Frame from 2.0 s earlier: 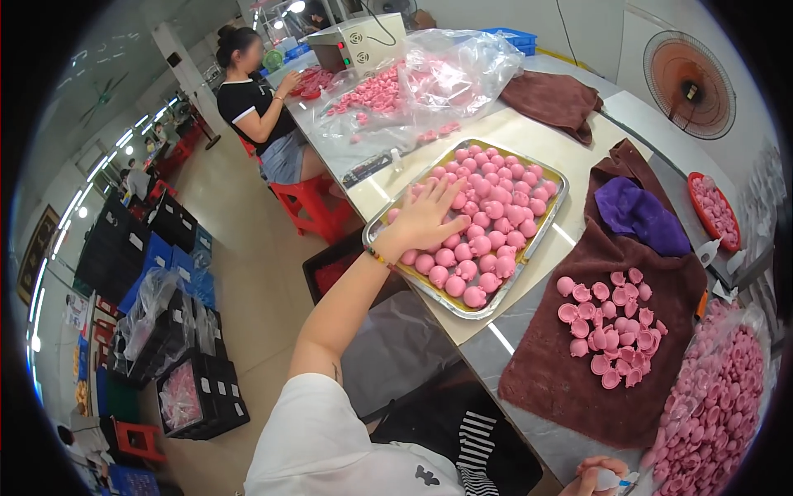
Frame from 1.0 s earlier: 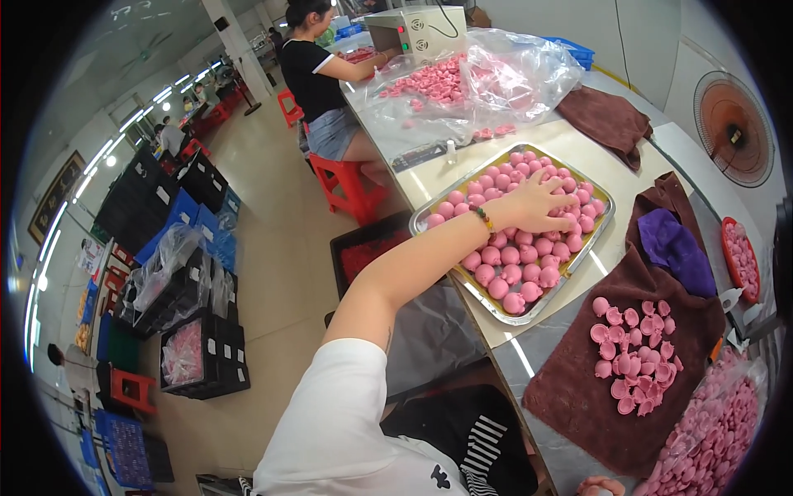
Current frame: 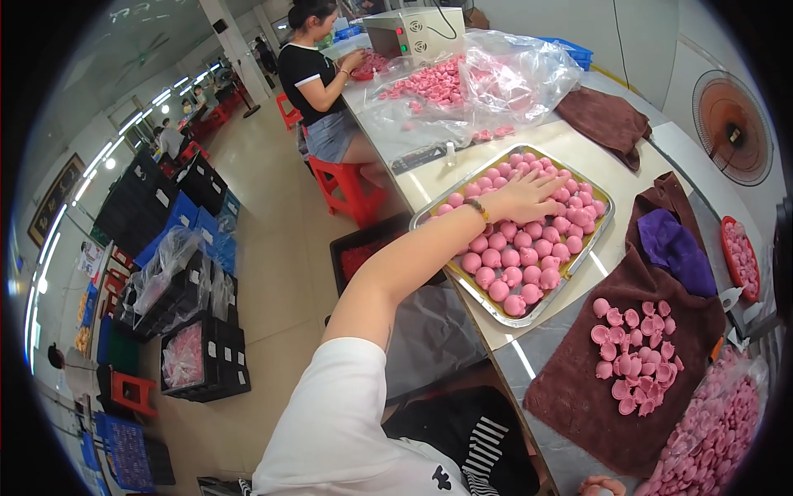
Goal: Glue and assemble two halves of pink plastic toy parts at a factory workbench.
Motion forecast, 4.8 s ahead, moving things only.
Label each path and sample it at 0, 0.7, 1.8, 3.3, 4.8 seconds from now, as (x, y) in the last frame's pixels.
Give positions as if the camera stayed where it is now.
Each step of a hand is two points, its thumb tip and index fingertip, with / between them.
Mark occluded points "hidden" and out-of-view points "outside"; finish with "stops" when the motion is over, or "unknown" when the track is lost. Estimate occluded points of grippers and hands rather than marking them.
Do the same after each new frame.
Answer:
left hand: (558, 205)/(567, 177) (579, 214)/(591, 187) (591, 245)/(599, 235) (559, 202)/(557, 170) (552, 327)/(579, 277)

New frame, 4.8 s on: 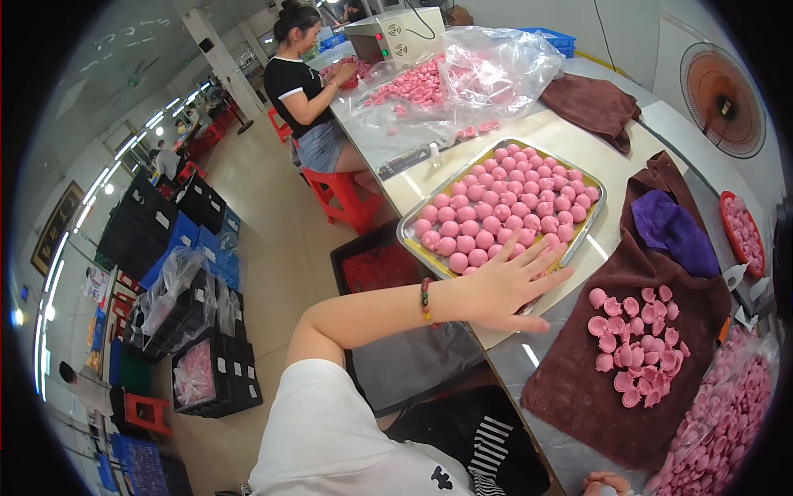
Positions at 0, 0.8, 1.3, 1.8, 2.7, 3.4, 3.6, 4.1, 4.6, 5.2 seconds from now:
white glue bottle with blue tip: (608, 491) (611, 495) hidden hidden (609, 480) outside outside outside outside (656, 486)
pink plastic half shell: hidden hidden hidden hidden (581, 455) (579, 472) (575, 472) (574, 474) (575, 474) (581, 462)
batch of pink plastic balls: (506, 221) (505, 222) (513, 224) (521, 225) stops
left hand: (545, 322)/(570, 268) (531, 298)/(551, 250) (463, 238)/(455, 196) (453, 204)/(466, 183) (566, 454)/(588, 443) (558, 478)/(595, 457) (553, 477)/(588, 455) (553, 480)/(587, 459) (552, 484)/(586, 460) (564, 455)/(597, 445)

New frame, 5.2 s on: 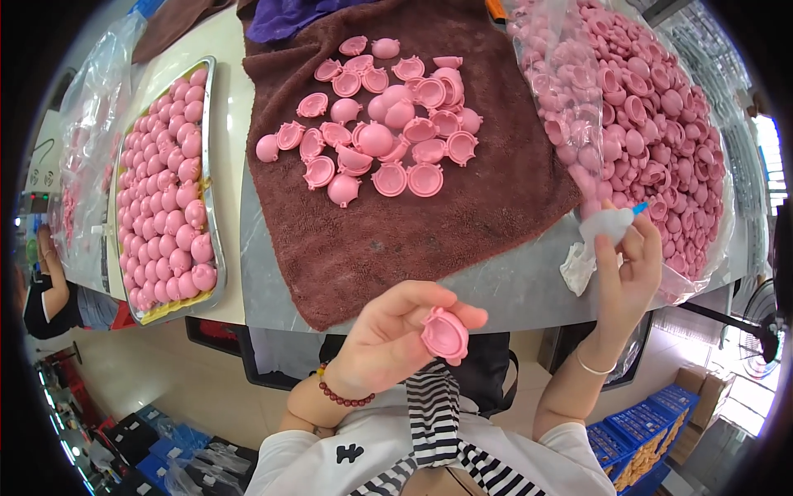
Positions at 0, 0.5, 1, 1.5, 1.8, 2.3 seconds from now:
white glue bottle with blue tip: (607, 226) (590, 221) stops
pink plastic half shell: (445, 335) (429, 336) (452, 332) (480, 340) (486, 338) (480, 352)
pink plastic half shell: hidden hidden (561, 297) (496, 334) (498, 327) (491, 344)
left hand: (412, 350)/(443, 293) (425, 376)/(414, 311) (449, 371)/(442, 311) (474, 360)/(481, 314) (483, 359)/(489, 309) (483, 375)/(488, 319)
right hand: (602, 238)/(624, 217) (660, 236)/(676, 220) (569, 304)/(582, 285) (489, 354)/(499, 323) (486, 347)/(500, 321) (509, 344)/(532, 334)

